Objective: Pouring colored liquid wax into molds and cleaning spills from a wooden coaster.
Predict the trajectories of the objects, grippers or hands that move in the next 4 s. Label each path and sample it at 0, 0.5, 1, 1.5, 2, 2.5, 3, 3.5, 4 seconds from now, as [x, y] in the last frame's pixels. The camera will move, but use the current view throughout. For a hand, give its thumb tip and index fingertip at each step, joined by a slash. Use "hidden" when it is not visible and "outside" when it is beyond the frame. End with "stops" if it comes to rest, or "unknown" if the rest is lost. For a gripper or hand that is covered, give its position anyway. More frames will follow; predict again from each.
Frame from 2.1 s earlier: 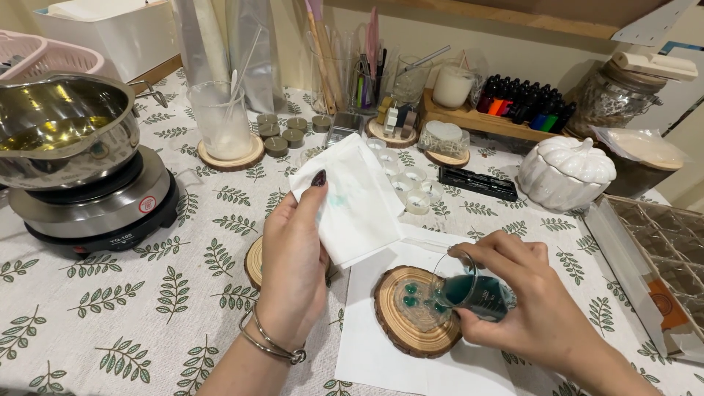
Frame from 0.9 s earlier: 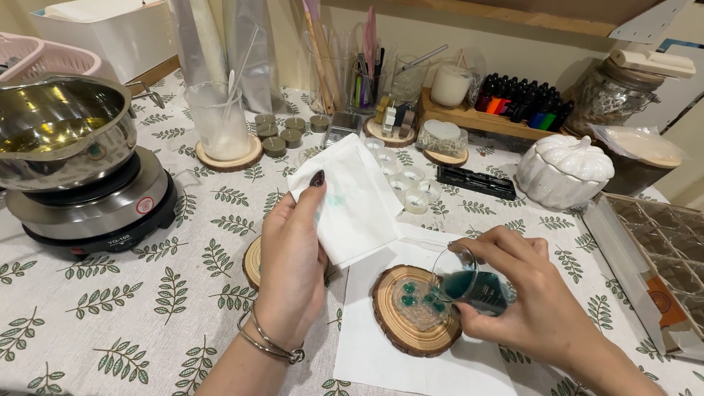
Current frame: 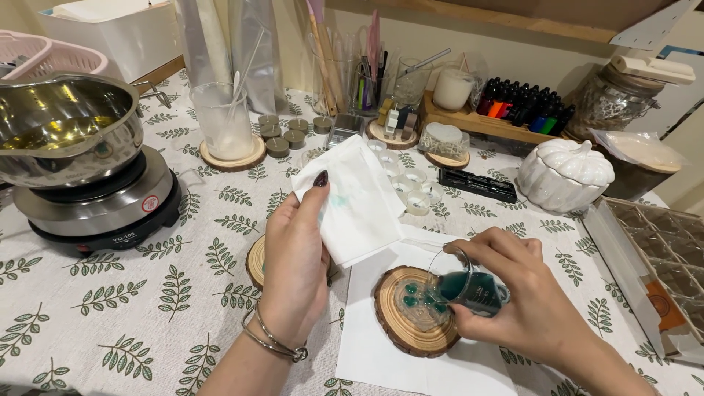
small glass beaker: [469, 286] [467, 287] [466, 291] [468, 292] [482, 279] [494, 286] [479, 298] stops
right hand: [455, 315]/[450, 247] [452, 315]/[447, 248] [452, 321]/[448, 252] [461, 321]/[452, 257] [486, 306]/[472, 247] [497, 311]/[484, 254] [468, 328]/[459, 260] [467, 329]/[459, 266] [467, 329]/[459, 267]

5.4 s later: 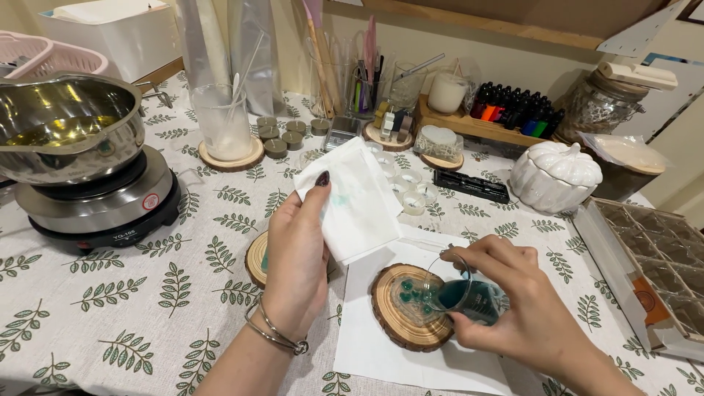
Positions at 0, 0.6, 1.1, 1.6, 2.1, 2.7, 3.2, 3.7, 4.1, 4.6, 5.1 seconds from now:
small glass beaker: [464, 294] [461, 294] [461, 295] [460, 295] [460, 294] [459, 293] [459, 295] [459, 293] [467, 284] [478, 268] [476, 275]
right hand: [454, 321]/[447, 256] [454, 325]/[445, 264] [452, 325]/[443, 263] [451, 326]/[443, 263] [451, 324]/[442, 261] [451, 325]/[443, 260] [451, 327]/[442, 262] [452, 325]/[443, 261] [456, 312]/[453, 244] [491, 286]/[470, 239] [482, 299]/[466, 243]

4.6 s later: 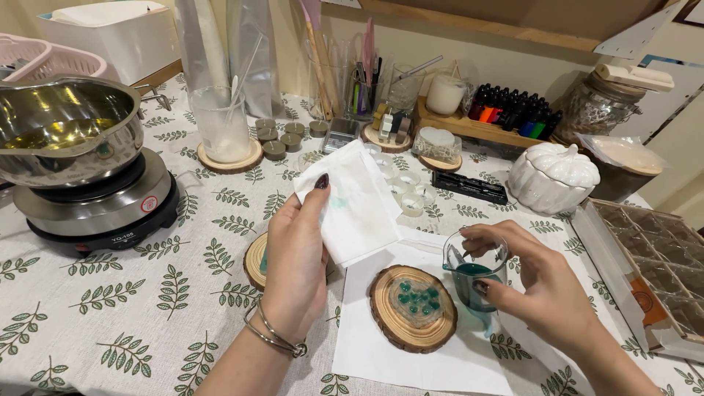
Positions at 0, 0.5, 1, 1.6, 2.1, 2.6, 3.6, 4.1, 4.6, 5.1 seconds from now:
folded white paper tissue: [350, 205] [352, 205] [357, 208] [422, 246] [422, 239] [424, 222] [468, 205] [436, 197] [307, 82] [308, 123]
small glass beaker: [475, 270] [473, 276] [470, 270] [462, 239] [470, 221] [499, 212] [507, 218] [514, 216] [490, 186] [455, 176]
left hand: [322, 189]/[336, 192] [322, 189]/[336, 192] [329, 191]/[345, 192] [409, 225]/[430, 246] [388, 201]/[415, 216] [378, 196]/[414, 202] [451, 173]/[479, 197] [419, 182]/[425, 191] [279, 67]/[296, 67] [278, 111]/[295, 114]
right hand: [488, 287]/[467, 240] [479, 300]/[463, 244] [482, 296]/[465, 241] [463, 263]/[465, 212] [458, 248]/[480, 197] [485, 237]/[512, 191] [497, 246]/[516, 193] [503, 231]/[524, 192] [497, 187]/[496, 154] [443, 194]/[451, 156]

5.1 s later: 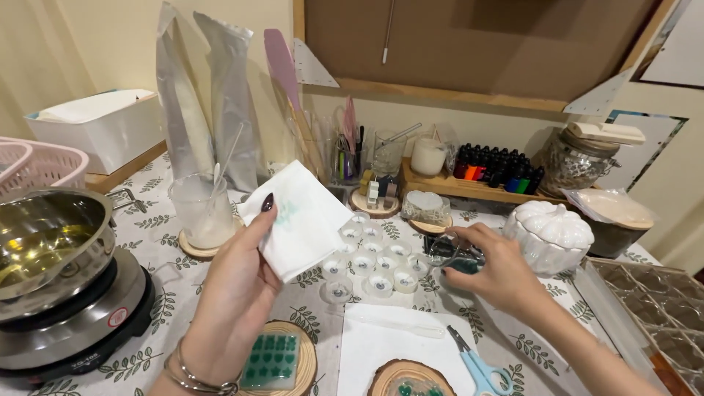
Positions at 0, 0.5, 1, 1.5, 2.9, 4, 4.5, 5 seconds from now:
left hand: [267, 214]/[285, 212] [278, 221]/[296, 222] stops

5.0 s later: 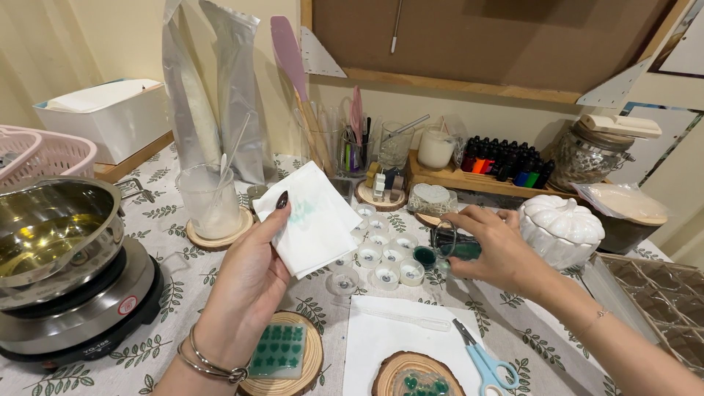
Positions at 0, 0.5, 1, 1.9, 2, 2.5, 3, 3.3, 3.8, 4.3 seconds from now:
small glass beaker: [455, 243] [455, 242] [459, 243] [455, 245] [456, 247] [454, 246] [442, 249] [439, 248] stops
left hand: [280, 206]/[301, 206] [281, 208]/[301, 208] [280, 210]/[300, 208] [281, 210]/[301, 211] [281, 210]/[302, 211] [286, 211]/[307, 210] [289, 211]/[310, 209] stops
right hand: [451, 267]/[444, 215] [450, 267]/[444, 213] [455, 259]/[453, 214] [455, 254]/[447, 215] [455, 248]/[447, 213] [455, 249]/[446, 212] [434, 267]/[431, 218] [431, 270]/[427, 220] [433, 271]/[424, 220] [432, 272]/[420, 223]

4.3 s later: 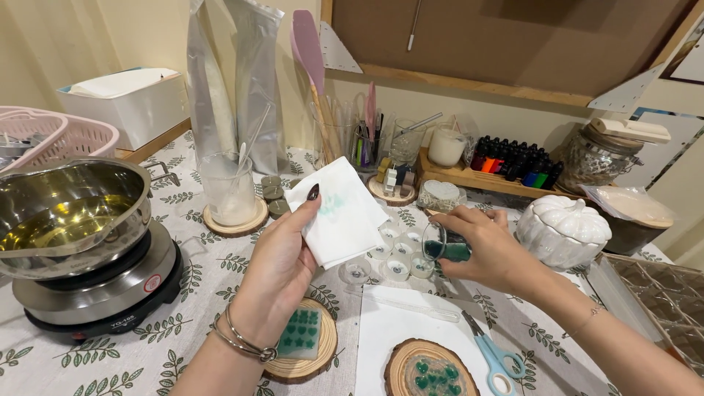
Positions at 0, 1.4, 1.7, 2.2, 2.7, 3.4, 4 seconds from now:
right hand: [443, 267]/[432, 218] [444, 265]/[426, 216] [443, 264]/[424, 216] [441, 264]/[422, 214] [441, 263]/[416, 217] [444, 260]/[409, 217] [444, 260]/[404, 223]

